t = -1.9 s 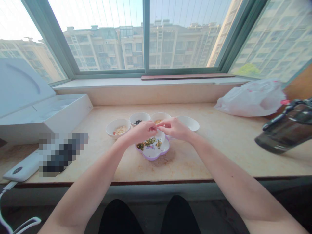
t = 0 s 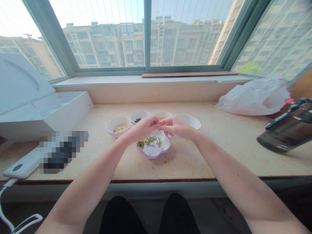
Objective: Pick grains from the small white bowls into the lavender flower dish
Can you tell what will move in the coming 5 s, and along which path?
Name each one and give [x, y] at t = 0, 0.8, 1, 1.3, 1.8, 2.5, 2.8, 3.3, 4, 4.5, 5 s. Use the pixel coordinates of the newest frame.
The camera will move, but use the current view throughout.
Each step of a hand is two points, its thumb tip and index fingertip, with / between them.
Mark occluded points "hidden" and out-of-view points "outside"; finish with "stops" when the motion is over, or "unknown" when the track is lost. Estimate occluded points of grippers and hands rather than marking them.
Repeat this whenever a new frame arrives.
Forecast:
pinch of yellow grains: [159, 125] [165, 118] hidden hidden hidden hidden hidden hidden hidden hidden hidden
left hand: [160, 126]/[157, 129] [158, 141]/[158, 143] [158, 143]/[158, 145] [158, 142]/[158, 144] [154, 142]/[154, 145] [152, 142]/[153, 144] [154, 142]/[155, 146] [154, 142]/[155, 146] [151, 139]/[153, 142] [154, 141]/[155, 143] [155, 141]/[153, 144]
right hand: [158, 129]/[156, 132] [165, 118]/[164, 122] [167, 119]/[165, 125] [164, 124]/[163, 127] [164, 139]/[163, 145] [162, 139]/[163, 141] [164, 139]/[164, 143] [163, 139]/[163, 143] [164, 139]/[164, 144] [160, 134]/[162, 138] [167, 118]/[165, 119]

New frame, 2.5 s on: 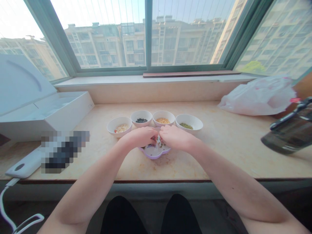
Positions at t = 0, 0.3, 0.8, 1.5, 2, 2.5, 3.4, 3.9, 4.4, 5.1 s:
left hand: [153, 142]/[154, 144] [155, 143]/[156, 146] [156, 142]/[156, 146] [152, 139]/[154, 142] [155, 141]/[156, 143] [156, 141]/[154, 144] [156, 126]/[154, 132] [161, 120]/[158, 126] [155, 137]/[155, 140] [155, 143]/[152, 147]
right hand: [163, 139]/[164, 141] [165, 139]/[166, 143] [164, 139]/[164, 143] [165, 139]/[165, 144] [161, 134]/[163, 139] [168, 118]/[166, 119] [162, 121]/[159, 121] [153, 124]/[155, 121] [163, 116]/[160, 116] [162, 119]/[161, 117]

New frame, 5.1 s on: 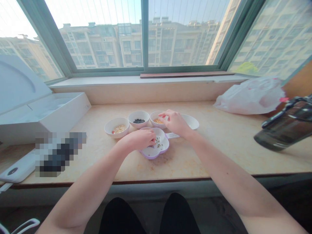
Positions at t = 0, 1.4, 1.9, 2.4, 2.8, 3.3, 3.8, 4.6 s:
left hand: [153, 144]/[150, 147] [159, 121]/[153, 125] [154, 129]/[154, 134] [155, 144]/[155, 146] [156, 138]/[154, 142] [156, 122]/[155, 127] [153, 129]/[152, 134] [151, 138]/[153, 142]
right hand: [160, 119]/[158, 118] [153, 123]/[154, 122] [164, 112]/[162, 114] [165, 115]/[164, 116] [162, 117]/[162, 118] [156, 119]/[158, 129] [157, 118]/[160, 121] [161, 119]/[159, 120]

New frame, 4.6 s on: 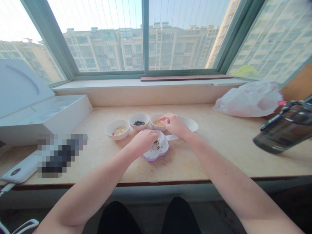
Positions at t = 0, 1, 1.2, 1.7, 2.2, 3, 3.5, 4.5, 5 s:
pinch of green mung beans: hidden [154, 124] [154, 125] [168, 116] [180, 120] hidden hidden hidden hidden
left hand: [151, 140]/[153, 144] [156, 125]/[152, 119] [157, 124]/[152, 119] [151, 135]/[154, 140] [150, 139]/[155, 143] [157, 127]/[153, 119] [157, 129]/[154, 123] [151, 137]/[156, 140] [160, 127]/[154, 122]
right hand: [161, 121]/[159, 122] [153, 128]/[152, 127] [154, 127]/[153, 127] [168, 117]/[168, 119] [181, 122]/[183, 127] [156, 128]/[154, 126] [157, 125]/[158, 127] [176, 124]/[174, 125] [157, 129]/[156, 127]

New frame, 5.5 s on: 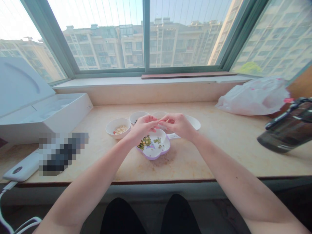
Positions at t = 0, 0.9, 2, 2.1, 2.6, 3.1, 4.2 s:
pinch of green mung beans: hidden hidden [157, 122] [158, 123] [160, 120] [178, 113] hidden
left hand: [160, 124]/[158, 124] [157, 138]/[156, 142] [162, 120]/[157, 127] [163, 122]/[159, 127] [163, 123]/[162, 126] [159, 145]/[157, 144] [163, 122]/[157, 125]
right hand: [159, 123]/[159, 125] [181, 117]/[180, 118] [157, 126]/[157, 123] [157, 126]/[157, 124] [160, 119]/[162, 122] [173, 109]/[183, 120] [160, 125]/[158, 121]

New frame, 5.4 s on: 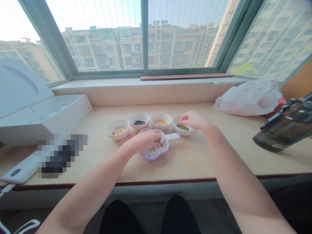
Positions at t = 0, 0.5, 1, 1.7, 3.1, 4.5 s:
left hand: [160, 145]/[159, 146] [160, 144]/[155, 147] [158, 125]/[153, 132] [159, 120]/[157, 125] [158, 143]/[155, 145] [161, 125]/[155, 128]
right hand: [180, 123]/[181, 125] [177, 123]/[179, 125] [171, 117]/[172, 119] [155, 124]/[153, 125] [163, 127]/[161, 130] [155, 127]/[155, 125]

